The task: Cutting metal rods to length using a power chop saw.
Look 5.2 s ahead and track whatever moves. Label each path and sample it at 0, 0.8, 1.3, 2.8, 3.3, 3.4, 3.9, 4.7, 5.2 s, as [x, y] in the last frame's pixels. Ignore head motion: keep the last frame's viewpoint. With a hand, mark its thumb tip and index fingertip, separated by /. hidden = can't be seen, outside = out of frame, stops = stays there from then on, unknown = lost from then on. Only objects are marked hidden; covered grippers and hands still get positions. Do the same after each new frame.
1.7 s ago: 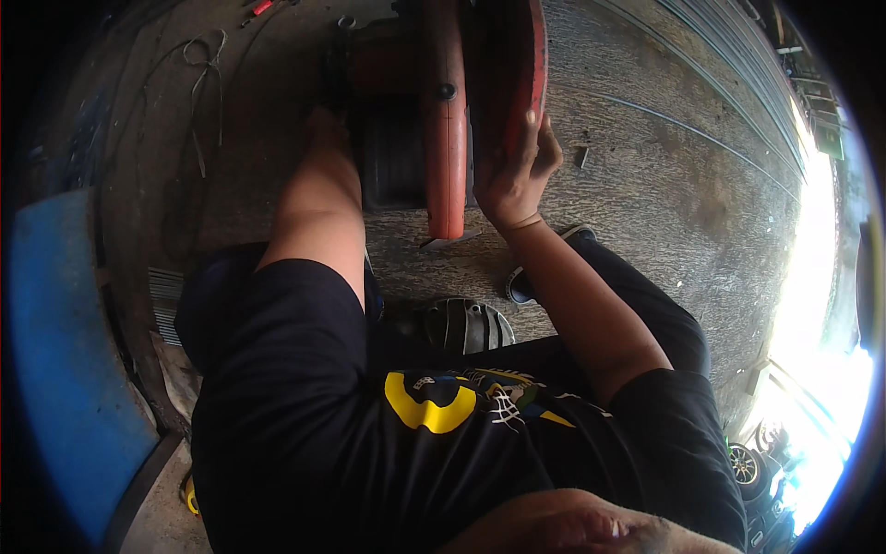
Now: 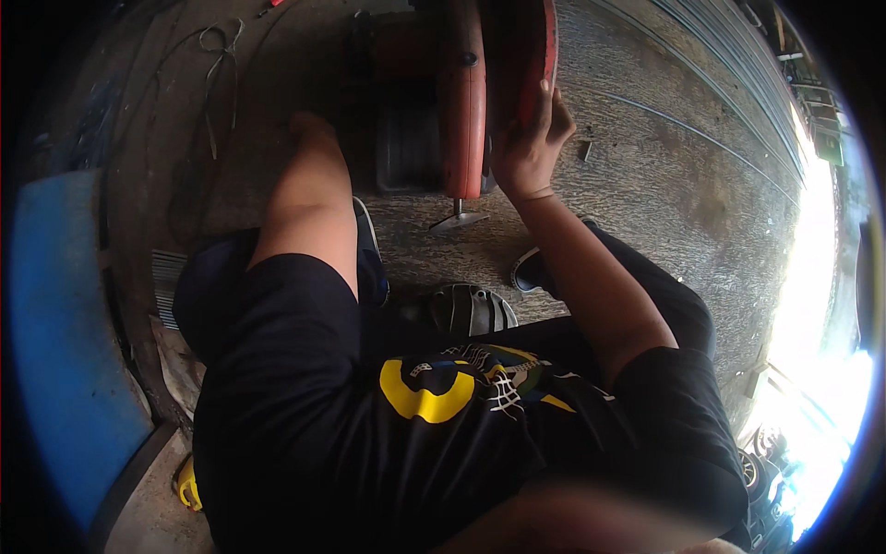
silver vise screw handle: [458, 220] [452, 223] [459, 215] hidden hidden hidden [446, 203] [460, 206] [459, 204]
thin dark metal rod: hidden [315, 133] [322, 139] [335, 141] [293, 166] stops
left hand: [329, 107]/[319, 103] [276, 158]/[271, 171] [296, 165]/[283, 174] [306, 147]/[317, 149] [291, 179]/[306, 180] [307, 164]/[319, 171] [436, 192]/[446, 198] [453, 194]/[438, 199] [441, 187]/[425, 191]
right hand: [505, 119]/[545, 83] [453, 228]/[467, 208] [452, 213]/[458, 209] [361, 159]/[368, 146] [316, 175]/[311, 161] [326, 172]/[325, 159] [444, 221]/[437, 212] [478, 196]/[485, 189] [470, 187]/[482, 197]

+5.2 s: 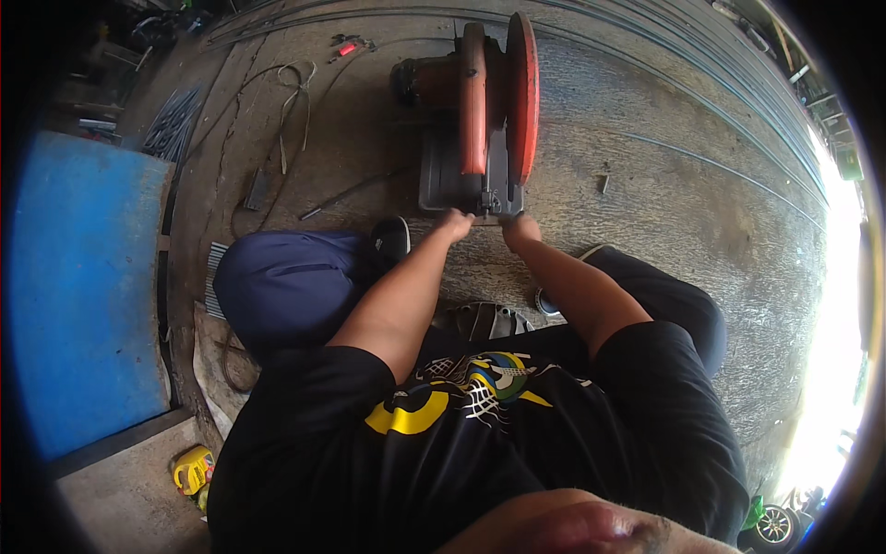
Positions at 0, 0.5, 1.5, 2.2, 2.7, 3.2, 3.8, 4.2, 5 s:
left hand: [474, 214]/[461, 220] [479, 216]/[469, 221] [476, 212]/[470, 218] [483, 200]/[480, 217] [491, 228]/[463, 222] [485, 226]/[461, 213] [486, 224]/[465, 223] [476, 218]/[461, 231] [489, 220]/[463, 222]
right hand: [499, 215]/[511, 227] [490, 209]/[490, 228] [476, 216]/[477, 227] [480, 224]/[486, 225] [499, 221]/[512, 225] [486, 227]/[496, 230] [483, 227]/[492, 233] [472, 219]/[468, 237] [493, 230]/[501, 227]

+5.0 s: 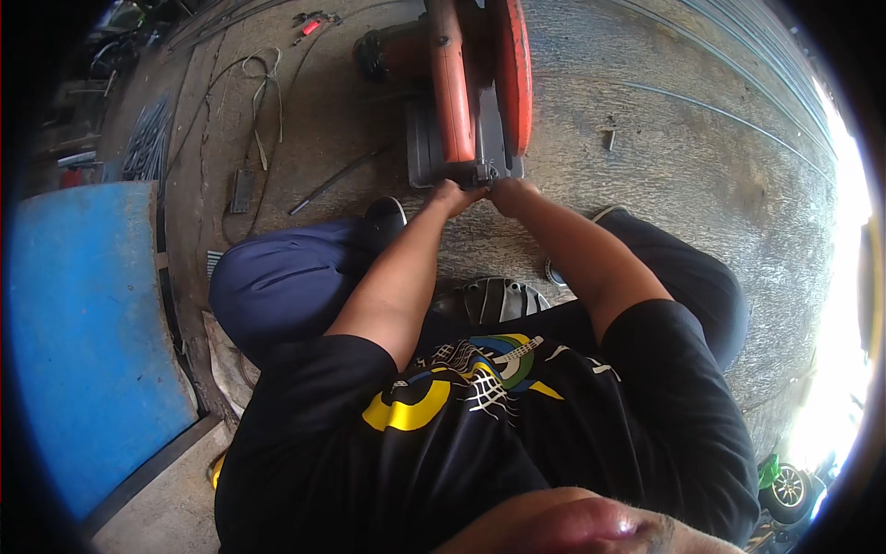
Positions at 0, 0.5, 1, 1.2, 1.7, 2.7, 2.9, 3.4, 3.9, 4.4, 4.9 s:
left hand: [488, 190]/[461, 193] [486, 197]/[458, 196] [484, 194]/[460, 191] [488, 197]/[456, 192] [481, 199]/[458, 207] [484, 199]/[456, 212] [486, 198]/[457, 212] [476, 201]/[468, 209] [482, 200]/[464, 208] [481, 206]/[467, 216] [473, 186]/[460, 199]
right hand: [494, 200]/[502, 195] [486, 197]/[497, 199] [479, 198]/[496, 199] [479, 198]/[495, 199] [476, 201]/[485, 204] [464, 205]/[466, 208] [468, 209]/[473, 211] [474, 210]/[486, 211] [475, 211]/[482, 211] [471, 211]/[480, 212] [496, 212]/[507, 203]

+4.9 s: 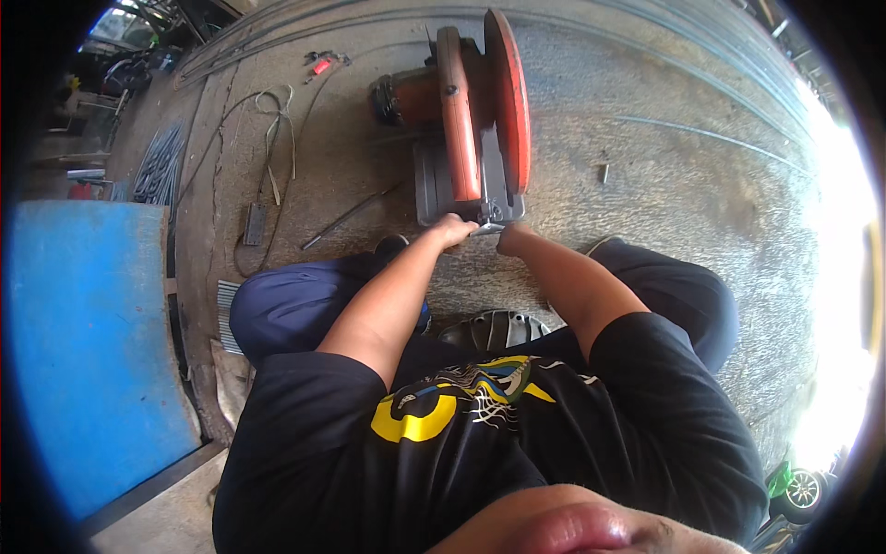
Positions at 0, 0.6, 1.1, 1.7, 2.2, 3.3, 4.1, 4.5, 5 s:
red chop saw head with handle and blade guard: [473, 102] [473, 99] [472, 66] [476, 11] [477, 58] [477, 101] stops
left hand: [477, 223]/[466, 236] [489, 124]/[488, 142] [484, 59]/[482, 62] outside/[469, 2] [484, 47]/[479, 48] [489, 144]/[488, 158] [484, 153]/[481, 165] [487, 153]/[478, 160] [487, 155]/[481, 167]
right hand: [499, 248]/[509, 239] [497, 123]/[505, 110] [488, 40]/outside outside [499, 21]/[518, 26] [503, 104]/[526, 79] [504, 115]/[526, 91] stops

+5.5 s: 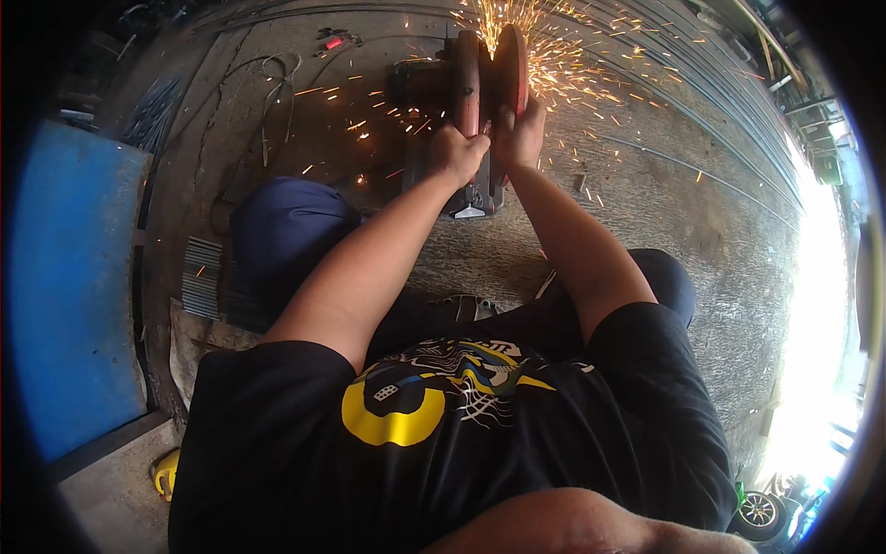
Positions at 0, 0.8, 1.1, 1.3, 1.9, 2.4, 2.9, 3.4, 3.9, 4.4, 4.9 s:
left hand: [483, 141]/[472, 149] [485, 145]/[473, 148] [482, 145]/[471, 148] [479, 142]/[471, 144] [478, 142]/[472, 146] [478, 143]/[470, 145] [483, 146]/[470, 138] [483, 149]/[468, 143] [483, 148]/[468, 139] [481, 150]/[469, 143] [481, 165]/[468, 148]
right hand: [503, 109]/[526, 95] [503, 110]/[525, 100] [502, 111]/[525, 98] [503, 111]/[525, 100] [502, 112]/[522, 106] [503, 112]/[522, 107] [503, 114]/[523, 108] [503, 115]/[521, 112] [502, 116]/[521, 114] [502, 119]/[520, 117] [502, 132]/[520, 122]

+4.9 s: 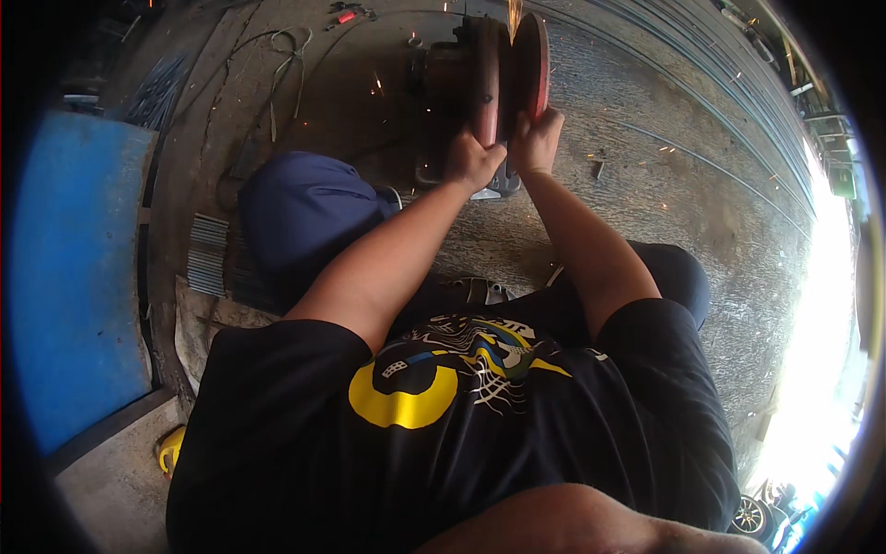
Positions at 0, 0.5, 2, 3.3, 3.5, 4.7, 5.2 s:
red chop saw head with handle and blade guard: [503, 83] [507, 65] [536, 36] [527, 29] stops
left hand: [499, 148]/[486, 129] [515, 88]/[511, 95] outside [472, 182]/[455, 188] [470, 194]/[456, 197] [473, 235]/[480, 228] [463, 237]/[463, 216]
right hand: [522, 114]/[541, 106] [539, 56]/[557, 61] outside [493, 201]/[498, 216] [493, 196]/[493, 211] [517, 230]/[518, 227] [524, 238]/[525, 237]

